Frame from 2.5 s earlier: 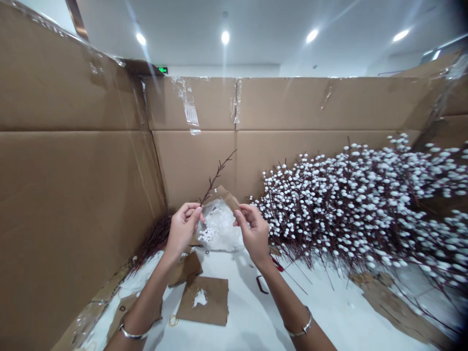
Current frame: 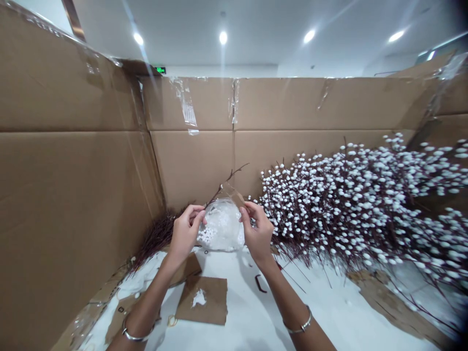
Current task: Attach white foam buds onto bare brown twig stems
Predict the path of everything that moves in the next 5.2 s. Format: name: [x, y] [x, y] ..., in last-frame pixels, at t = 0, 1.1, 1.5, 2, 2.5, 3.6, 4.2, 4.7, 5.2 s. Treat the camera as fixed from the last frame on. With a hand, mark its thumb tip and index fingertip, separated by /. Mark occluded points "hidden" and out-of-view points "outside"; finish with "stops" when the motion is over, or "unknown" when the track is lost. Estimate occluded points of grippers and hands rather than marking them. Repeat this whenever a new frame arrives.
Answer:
narrow cardboard glue strip: [235, 197] [238, 196] [238, 196] [243, 195] [241, 194] [244, 194] [249, 191] stops
right hand: [245, 210]/[244, 205] [247, 208]/[245, 204] [247, 208]/[245, 203] [250, 207]/[250, 203] [246, 208]/[248, 204] [249, 207]/[250, 205] [254, 205]/[256, 202] stops

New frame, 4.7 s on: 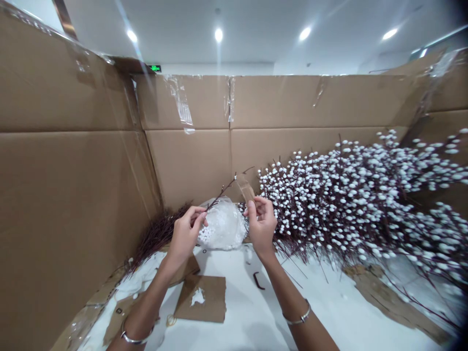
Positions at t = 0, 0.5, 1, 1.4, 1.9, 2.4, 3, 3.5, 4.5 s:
narrow cardboard glue strip: [246, 190] [246, 190] [251, 188] [251, 188] [251, 188] [250, 188] [250, 189] [254, 188] [259, 187]
right hand: [251, 203]/[253, 200] [251, 203]/[253, 200] [255, 202]/[258, 200] [255, 201]/[258, 200] [255, 201]/[257, 200] [255, 201]/[257, 200] [255, 202]/[256, 201] [259, 202]/[261, 200] [264, 201]/[267, 198]

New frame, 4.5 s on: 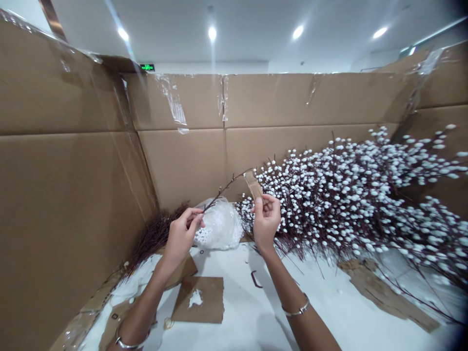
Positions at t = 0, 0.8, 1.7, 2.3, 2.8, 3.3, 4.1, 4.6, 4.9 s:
bare brown twig stem: [224, 188] [224, 189] [224, 188] [223, 188] [221, 188] [208, 184] [202, 177] [233, 189] [233, 193]
narrow cardboard glue strip: [254, 186] [254, 187] [254, 186] [257, 186] [256, 186] [244, 190] [215, 286] stops
left hand: [202, 215]/[204, 215] [203, 216]/[204, 215] [202, 215]/[203, 215] [202, 215]/[204, 216] [201, 215]/[203, 215] [191, 211]/[193, 211] [184, 209]/[186, 208] [221, 225]/[223, 229] [220, 223]/[224, 224]
right hand: [259, 200]/[262, 197] [259, 200]/[261, 197] [260, 200]/[262, 198] [261, 199]/[264, 197] [261, 199]/[263, 198] [252, 200]/[253, 199] [225, 287]/[224, 283] [225, 214]/[214, 213] [230, 208]/[229, 211]

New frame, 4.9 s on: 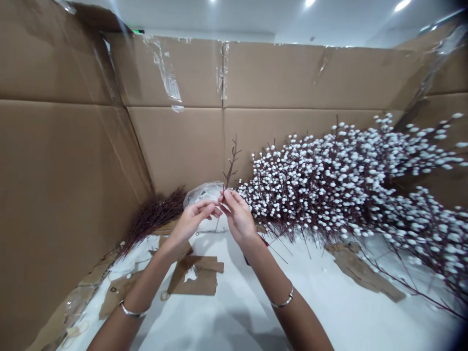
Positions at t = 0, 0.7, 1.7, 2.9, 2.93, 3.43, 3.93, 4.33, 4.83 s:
bare brown twig stem: [230, 175] [241, 169] [215, 176] [217, 178] [217, 178] [230, 175] [229, 174] [235, 177] [240, 177]
white foam bud: hidden hidden [216, 192] [217, 192] [216, 192] [224, 184] [232, 186] hidden hidden
left hand: [215, 206]/[219, 207] [217, 203]/[213, 203] [216, 193]/[213, 193] [216, 194]/[215, 193] [215, 193]/[215, 192] [228, 205]/[230, 210] [226, 206]/[225, 209] [228, 208]/[228, 212] [222, 206]/[222, 215]
right hand: [226, 191]/[225, 194] [243, 187]/[243, 190] [220, 198]/[221, 201] [218, 196]/[219, 199] [218, 196]/[219, 198] [227, 191]/[227, 193] [235, 190]/[228, 185] [235, 189]/[230, 188] [234, 189]/[232, 194]

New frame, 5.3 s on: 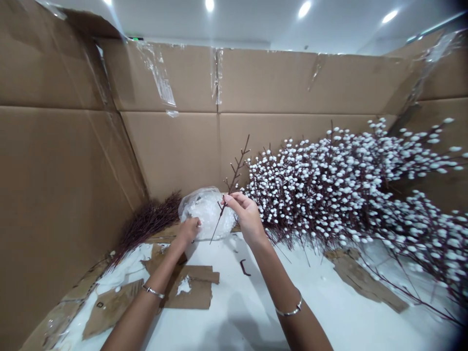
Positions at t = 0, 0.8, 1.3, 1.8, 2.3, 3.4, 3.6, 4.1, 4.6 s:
bare brown twig stem: [232, 185] [219, 191] [219, 190] [220, 190] [219, 190] [217, 191] [216, 191] [227, 188] [217, 190]
right hand: [226, 197]/[224, 203] [216, 202]/[216, 209] [217, 202]/[217, 209] [218, 203]/[215, 210] [218, 203]/[216, 210] [216, 203]/[215, 210] [215, 203]/[215, 210] [225, 197]/[221, 201] [215, 202]/[215, 207]

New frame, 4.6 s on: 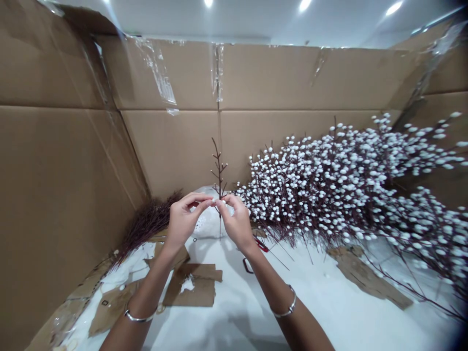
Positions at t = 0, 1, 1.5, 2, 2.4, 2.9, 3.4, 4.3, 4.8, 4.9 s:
bare brown twig stem: [220, 188] [224, 187] [225, 186] [228, 189] [231, 193] [224, 193] [220, 197] stops
left hand: [212, 202]/[213, 200] [220, 215]/[220, 216] [221, 214]/[221, 219] [226, 218]/[227, 223] [211, 206]/[210, 200] [203, 195]/[204, 195] [208, 196]/[207, 196] [210, 199]/[208, 197] stops
right hand: [218, 201]/[218, 205] [221, 198]/[219, 203] [221, 200]/[220, 195] [225, 196]/[219, 195] [227, 194]/[224, 197] [218, 200]/[217, 201] [214, 203]/[214, 206] [214, 202]/[216, 208] [215, 201]/[214, 205] [215, 201]/[214, 204]

